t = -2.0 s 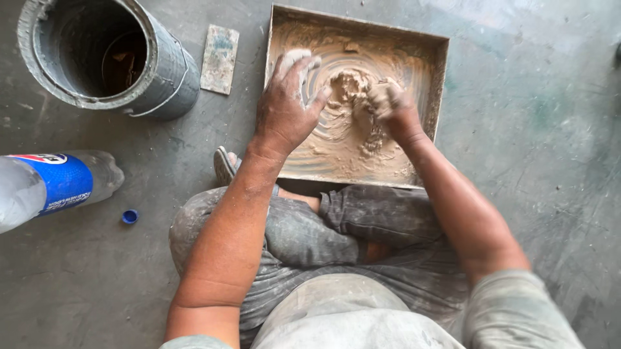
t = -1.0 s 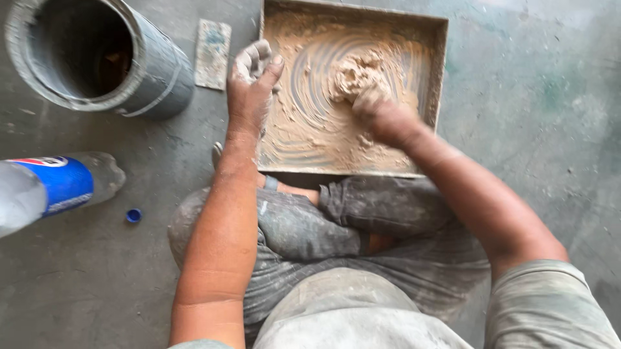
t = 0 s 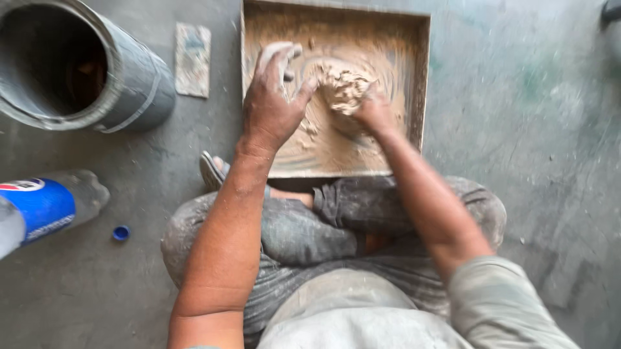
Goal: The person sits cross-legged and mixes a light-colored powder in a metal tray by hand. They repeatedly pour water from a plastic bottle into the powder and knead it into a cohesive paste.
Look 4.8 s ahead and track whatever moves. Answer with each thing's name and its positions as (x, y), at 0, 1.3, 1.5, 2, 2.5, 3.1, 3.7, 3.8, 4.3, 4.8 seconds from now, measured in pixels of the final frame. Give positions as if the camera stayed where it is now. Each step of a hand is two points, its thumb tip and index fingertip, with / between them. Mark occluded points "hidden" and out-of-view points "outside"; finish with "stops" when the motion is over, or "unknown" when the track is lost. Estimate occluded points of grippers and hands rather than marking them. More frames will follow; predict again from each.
lump of beige paste: (346, 89) (325, 81) (327, 82) (335, 83) stops
left hand: (313, 83)/(297, 49) (295, 76)/(275, 41) (290, 81)/(271, 48) (277, 92)/(265, 65) (279, 103)/(266, 73) (287, 108)/(272, 77) (289, 108)/(273, 68) (290, 107)/(273, 64) (279, 105)/(262, 63) (278, 105)/(263, 63)
right hand: (347, 100)/(363, 88) (310, 71)/(312, 50) (319, 86)/(316, 75) (374, 118)/(368, 114) (387, 125)/(371, 116) (379, 131)/(364, 116) (425, 161)/(410, 141) (435, 164)/(421, 142) (453, 89)/(410, 100) (446, 97)/(413, 103)

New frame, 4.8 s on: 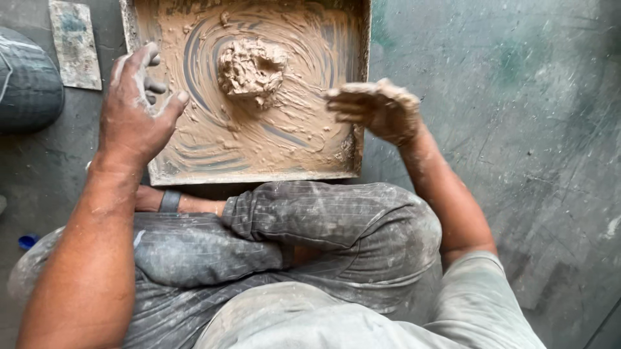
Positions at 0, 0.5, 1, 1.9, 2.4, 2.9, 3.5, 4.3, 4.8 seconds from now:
square metal tray: (248, 78) (248, 78) (248, 78) (248, 78) (248, 78) (248, 78) (261, 73) (269, 48) (269, 49)
left hand: (184, 97)/(152, 46) (198, 105)/(167, 53) (204, 107)/(177, 52) (194, 104)/(164, 50) (192, 100)/(151, 42) (172, 88)/(124, 52) (151, 74)/(142, 77) (166, 61)/(155, 59) (171, 63)/(159, 59)
right hand: (395, 82)/(356, 89) (342, 100)/(351, 88) (381, 116)/(374, 118) (366, 86)/(354, 96) (338, 143)/(325, 110) (437, 83)/(376, 92) (419, 83)/(391, 70) (358, 63)/(350, 54) (416, 57)/(389, 45)

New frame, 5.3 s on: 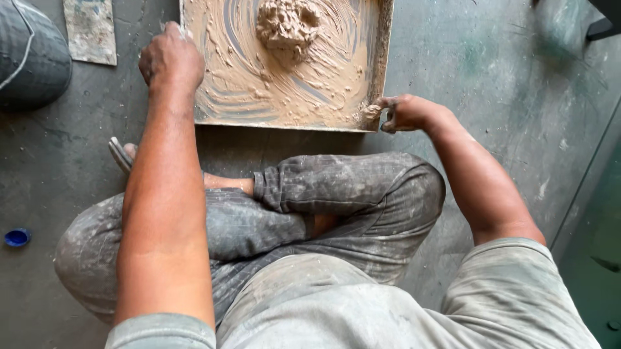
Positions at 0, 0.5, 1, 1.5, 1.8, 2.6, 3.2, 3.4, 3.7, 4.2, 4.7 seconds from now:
square metal tray: (286, 37) (285, 39) (289, 39) (285, 44) (285, 53) (288, 37) (283, 40) (283, 43) (286, 36) (289, 38) (291, 45)
left hand: (185, 37)/(174, 34) (183, 38)/(175, 34) (188, 46)/(181, 42) (182, 44)/(175, 39) (183, 48)/(171, 38) (185, 42)/(176, 34) (182, 50)/(169, 39) (181, 54)/(170, 41) (185, 46)/(173, 36) (186, 48)/(177, 39) (190, 40)/(181, 27)
right hand: (386, 127)/(377, 108) (357, 23)/(346, 18) outside (374, 19)/(366, 26) (376, 71)/(397, 75) (390, 15)/(380, 32) (378, 37)/(393, 45) (374, 83)/(388, 91) (364, 100)/(374, 101) (338, 74)/(360, 73) (316, 122)/(313, 99)

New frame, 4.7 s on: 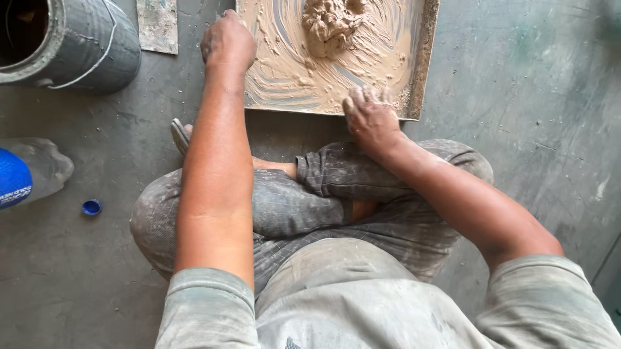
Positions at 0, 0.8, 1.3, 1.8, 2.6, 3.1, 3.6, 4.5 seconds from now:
left hand: (239, 32)/(231, 21) (240, 24)/(234, 20) (229, 14)/outside (235, 8)/outside (238, 12)/outside (242, 11)/outside unknown
right hand: (355, 113)/(353, 89) (357, 67)/(362, 73) (324, 69)/(345, 36) (310, 109)/(345, 85) (407, 87)/(370, 82) (360, 68)/(359, 39) (314, 147)/(333, 142) (377, 135)/(386, 108)

